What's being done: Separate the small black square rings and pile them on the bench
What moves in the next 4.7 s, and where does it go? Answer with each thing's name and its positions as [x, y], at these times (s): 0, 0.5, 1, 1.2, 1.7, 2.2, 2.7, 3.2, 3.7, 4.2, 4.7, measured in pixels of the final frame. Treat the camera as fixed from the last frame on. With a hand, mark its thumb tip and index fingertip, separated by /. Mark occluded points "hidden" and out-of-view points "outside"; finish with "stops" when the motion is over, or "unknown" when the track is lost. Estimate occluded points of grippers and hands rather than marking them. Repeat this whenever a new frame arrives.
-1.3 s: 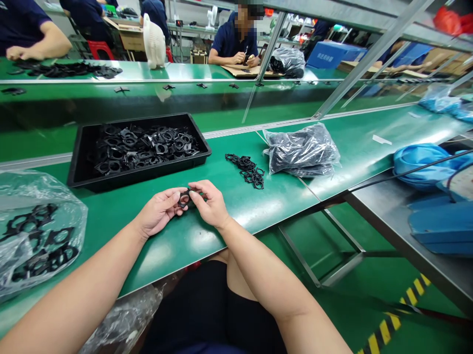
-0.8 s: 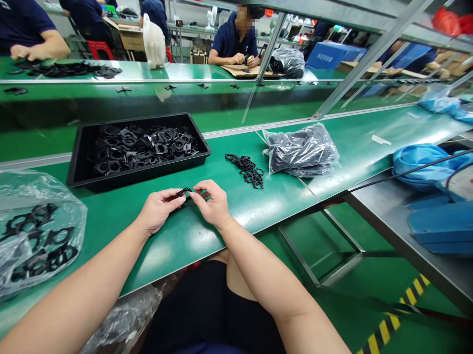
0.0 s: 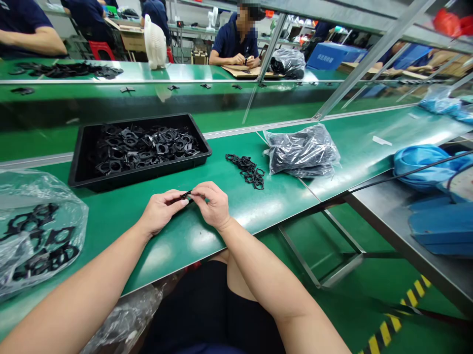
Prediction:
left hand: [189, 202]/[190, 196] [189, 203]/[191, 195] [188, 200]/[185, 195] [188, 201]/[185, 195] [189, 204]/[189, 202] [189, 204]/[189, 201] [186, 202]/[185, 197] [188, 205]/[189, 203] [188, 204]/[190, 200] [183, 196]/[177, 183] [183, 195]/[176, 184]

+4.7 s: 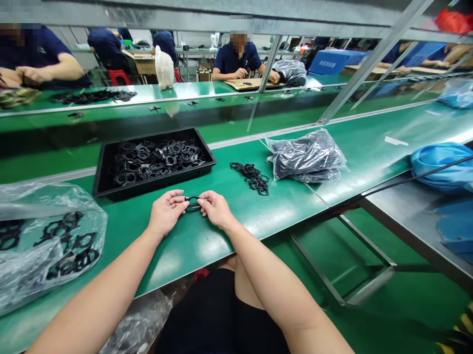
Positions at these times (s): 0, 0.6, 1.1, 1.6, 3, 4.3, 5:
black plastic frame piece: hidden hidden hidden [68, 220] [183, 207] [191, 211] [189, 210]
small black square ring: hidden hidden hidden [235, 184] [200, 197] [197, 210] [193, 209]
left hand: [190, 202]/[183, 193] [159, 189]/[158, 183] [81, 233]/[74, 232] [79, 222]/[65, 216] [190, 208]/[188, 198] [198, 216]/[195, 206] [197, 214]/[193, 205]
right hand: [198, 200]/[199, 200] [210, 192]/[210, 188] [244, 180]/[245, 180] [235, 186]/[233, 184] [202, 198]/[204, 195] [197, 210]/[196, 200] [198, 209]/[197, 202]

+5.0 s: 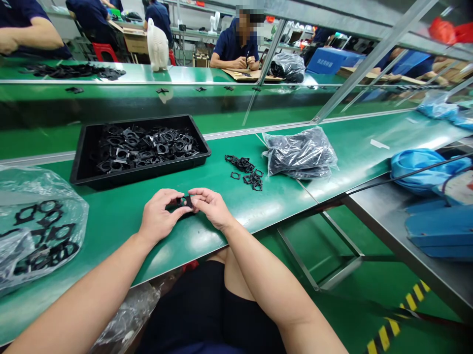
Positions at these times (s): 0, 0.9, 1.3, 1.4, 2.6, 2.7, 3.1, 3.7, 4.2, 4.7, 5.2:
black plastic frame piece: [181, 202] [182, 205] [182, 205] [182, 205] [185, 199] [187, 202] [187, 205] [186, 207] [187, 211] [186, 203] [185, 204]
left hand: [190, 206]/[185, 197] [182, 199]/[180, 198] [182, 199]/[181, 195] [182, 199]/[182, 199] [182, 200]/[179, 189] [183, 201]/[184, 195] [182, 199]/[188, 201] [184, 202]/[190, 200] [188, 207]/[192, 204] [183, 203]/[187, 196] [182, 203]/[186, 196]
right hand: [191, 201]/[189, 194] [188, 204]/[189, 196] [188, 204]/[189, 197] [188, 205]/[189, 197] [190, 200]/[193, 196] [193, 197]/[195, 198] [193, 197]/[194, 200] [190, 204]/[187, 202] [191, 203]/[194, 202] [191, 202]/[193, 202] [191, 202]/[189, 203]

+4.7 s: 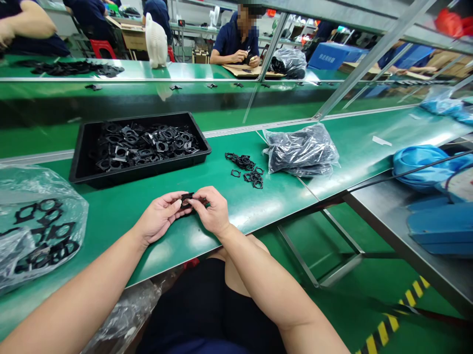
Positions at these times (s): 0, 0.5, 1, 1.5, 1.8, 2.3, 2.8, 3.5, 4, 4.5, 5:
black plastic frame piece: [186, 202] [185, 202] [186, 202] [185, 204] [186, 198] [186, 202] [187, 200] [186, 201] [185, 201] [184, 202] [164, 182]
left hand: [183, 201]/[187, 194] [182, 201]/[186, 194] [182, 201]/[186, 195] [183, 199]/[189, 197] [186, 203]/[188, 197] [190, 208]/[191, 203] [188, 205]/[187, 197] [186, 208]/[188, 202] [182, 205]/[187, 202] [182, 201]/[176, 187] [163, 181]/[152, 171]
right hand: [191, 200]/[193, 200] [191, 200]/[189, 201] [190, 202]/[192, 201] [193, 198]/[190, 197] [191, 199]/[190, 194] [193, 199]/[191, 196] [192, 200]/[190, 196] [193, 200]/[191, 203] [192, 197]/[193, 190] [189, 200]/[189, 198] [194, 194]/[194, 196]

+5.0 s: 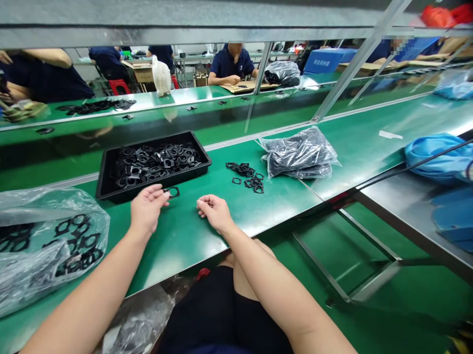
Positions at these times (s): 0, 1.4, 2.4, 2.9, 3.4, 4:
black plastic frame piece: hidden [86, 218] [177, 204] [179, 208] [182, 208] [186, 208]
small black square ring: hidden [236, 181] [209, 190] [199, 196] [195, 205] [194, 206]
left hand: [170, 192]/[161, 185] [85, 214]/[86, 205] [186, 210]/[182, 199] [188, 212]/[183, 203] unknown
right hand: [197, 202]/[198, 203] [246, 183]/[240, 181] [216, 191]/[210, 191] [197, 200]/[196, 201] stops

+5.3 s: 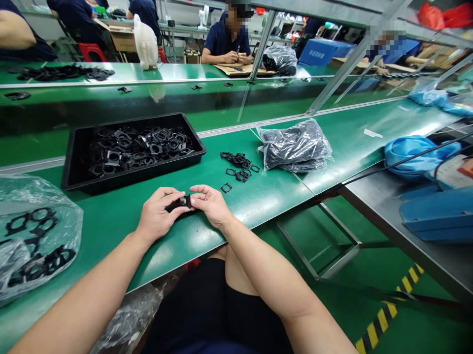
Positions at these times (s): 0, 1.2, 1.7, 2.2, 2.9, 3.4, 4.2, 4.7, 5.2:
left hand: [187, 206]/[186, 194] [178, 200]/[176, 197] [178, 199]/[178, 197] [177, 200]/[176, 195] [182, 206]/[185, 210] [179, 204]/[187, 201] [182, 206]/[188, 195] [180, 207]/[186, 196] [178, 202]/[187, 202]
right hand: [188, 200]/[191, 190] [184, 204]/[186, 197] [184, 205]/[185, 197] [184, 204]/[186, 196] [192, 192]/[192, 199] [186, 202]/[184, 202] [190, 200]/[191, 195] [187, 202]/[189, 205] [189, 200]/[185, 194]

